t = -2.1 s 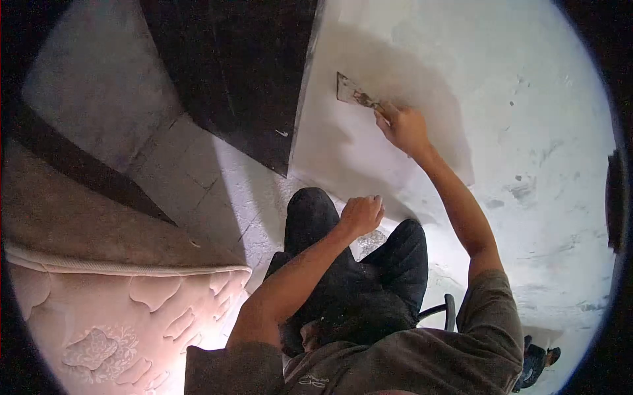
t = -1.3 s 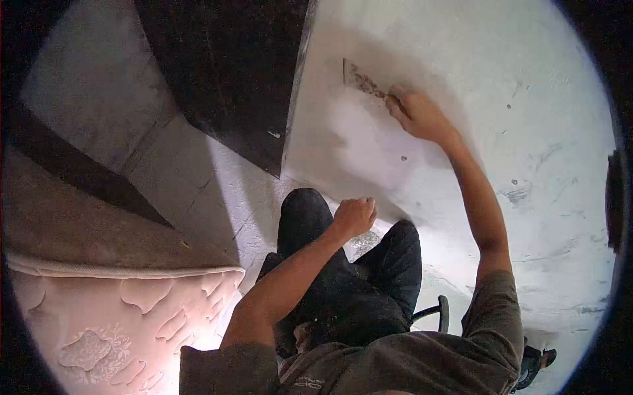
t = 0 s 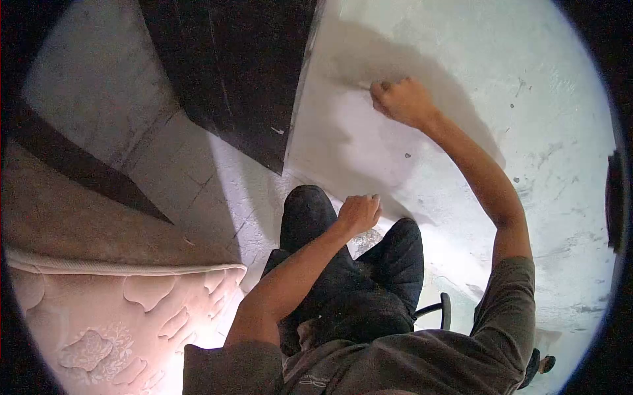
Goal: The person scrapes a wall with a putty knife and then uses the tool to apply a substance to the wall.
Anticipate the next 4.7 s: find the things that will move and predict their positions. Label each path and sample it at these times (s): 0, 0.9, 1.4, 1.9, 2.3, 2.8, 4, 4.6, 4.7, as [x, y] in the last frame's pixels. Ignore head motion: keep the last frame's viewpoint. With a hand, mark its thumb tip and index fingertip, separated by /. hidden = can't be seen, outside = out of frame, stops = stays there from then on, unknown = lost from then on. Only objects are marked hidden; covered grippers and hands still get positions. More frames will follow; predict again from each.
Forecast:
metal putty knife with wooden handle: [363, 86] [360, 78] [362, 75] [358, 89] [362, 94] [366, 102] [354, 97] [366, 102] [363, 101]
right hand: [378, 100]/[384, 92] [378, 92]/[384, 87] [379, 93]/[383, 84] [374, 107]/[378, 100] [375, 114]/[378, 107] [377, 121]/[381, 119] [366, 116]/[369, 116] stops

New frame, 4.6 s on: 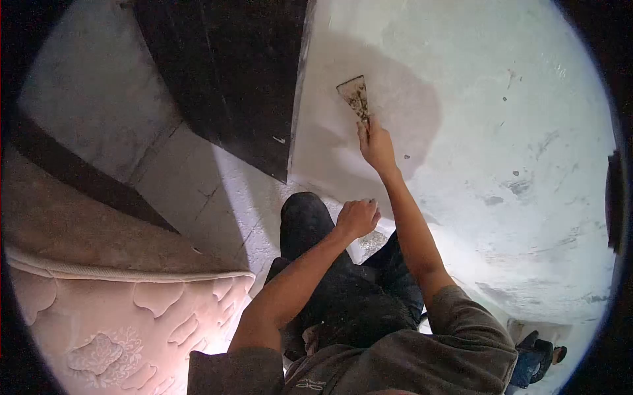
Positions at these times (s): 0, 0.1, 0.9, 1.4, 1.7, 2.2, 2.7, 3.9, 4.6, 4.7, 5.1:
metal putty knife with wooden handle: [360, 108] [357, 107] [361, 102] [350, 103] [347, 111] [347, 113] [349, 114] [356, 103] [356, 98] [341, 104] [357, 98]
left hand: [379, 211]/[371, 206] [377, 212]/[369, 208] [375, 210]/[366, 206] [375, 209]/[368, 205] [375, 210]/[367, 206] [375, 211]/[368, 206] [376, 210]/[369, 205] [351, 207]/[340, 206] stops

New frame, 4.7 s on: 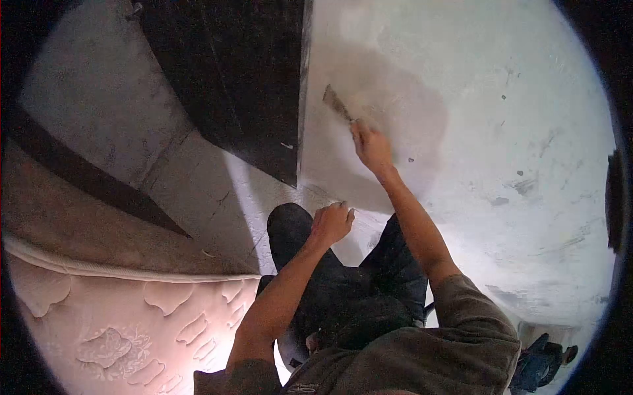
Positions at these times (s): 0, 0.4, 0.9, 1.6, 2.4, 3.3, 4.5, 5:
metal putty knife with wooden handle: [342, 111] [358, 104] [362, 99] [372, 80] [365, 92] [366, 92] [367, 91] [373, 91]
right hand: [356, 129]/[359, 122] [358, 127]/[361, 120] [364, 123]/[368, 118] [371, 104]/[376, 106] [360, 115]/[366, 118] [356, 113]/[363, 116] stops

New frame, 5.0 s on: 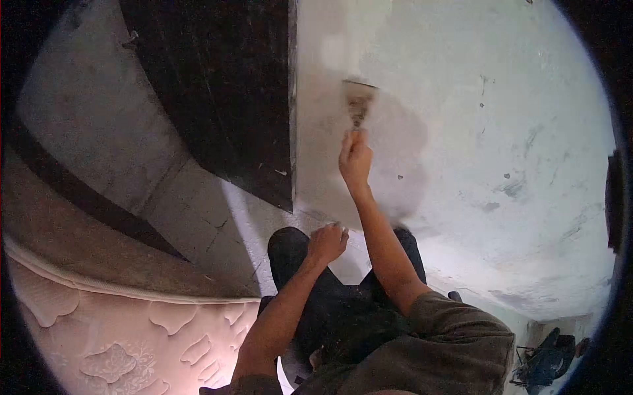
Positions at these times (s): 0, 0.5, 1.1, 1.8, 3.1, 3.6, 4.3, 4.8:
metal putty knife with wooden handle: [357, 116] [338, 112] [351, 101] [352, 98] [335, 97] [343, 96] [336, 86] [334, 81]
right hand: [345, 135]/[350, 136] [336, 135]/[343, 136] [349, 126]/[357, 126] [356, 119]/[361, 123] [333, 115]/[338, 119] [340, 113]/[343, 119] [334, 103]/[340, 112] [331, 101]/[337, 101]

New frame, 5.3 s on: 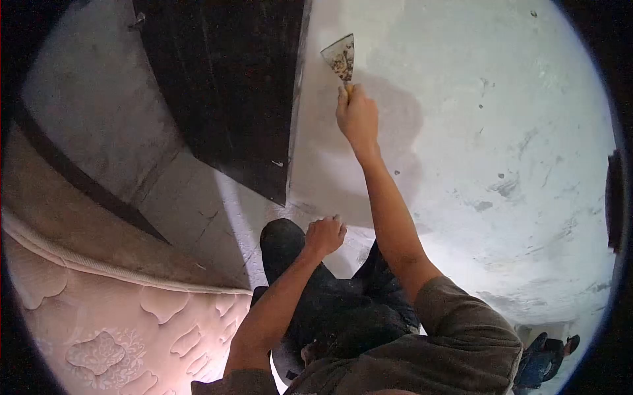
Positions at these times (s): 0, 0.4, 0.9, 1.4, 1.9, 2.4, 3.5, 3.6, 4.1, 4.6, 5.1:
metal putty knife with wooden handle: [344, 72] [348, 76] [384, 85] [395, 88] [394, 93] [406, 93] [466, 37] [468, 39] [511, 55] [488, 30] [484, 32]
right hand: [343, 91]/[349, 94] [345, 96]/[349, 98] [383, 102]/[381, 112] [395, 113]/[398, 113] [388, 120]/[394, 117] [395, 116]/[399, 117] [464, 49]/[455, 64] [464, 48]/[454, 63] [500, 61]/[479, 61] [482, 44]/[477, 52] [475, 47]/[471, 52]

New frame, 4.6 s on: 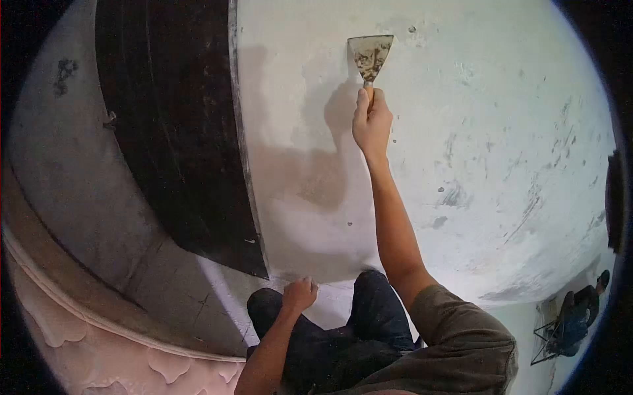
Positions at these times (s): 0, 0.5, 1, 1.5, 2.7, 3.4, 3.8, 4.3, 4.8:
metal putty knife with wooden handle: [369, 74] [368, 77] [381, 77] [380, 73] [332, 110] [310, 164] [315, 195] [314, 194] [319, 190]
right hand: [366, 91]/[367, 98] [362, 96]/[363, 101] [366, 95]/[367, 102] [373, 88]/[371, 95] [338, 131]/[341, 132] [320, 184]/[323, 181] [330, 212]/[331, 206] [328, 210]/[330, 206] [330, 206]/[332, 201]

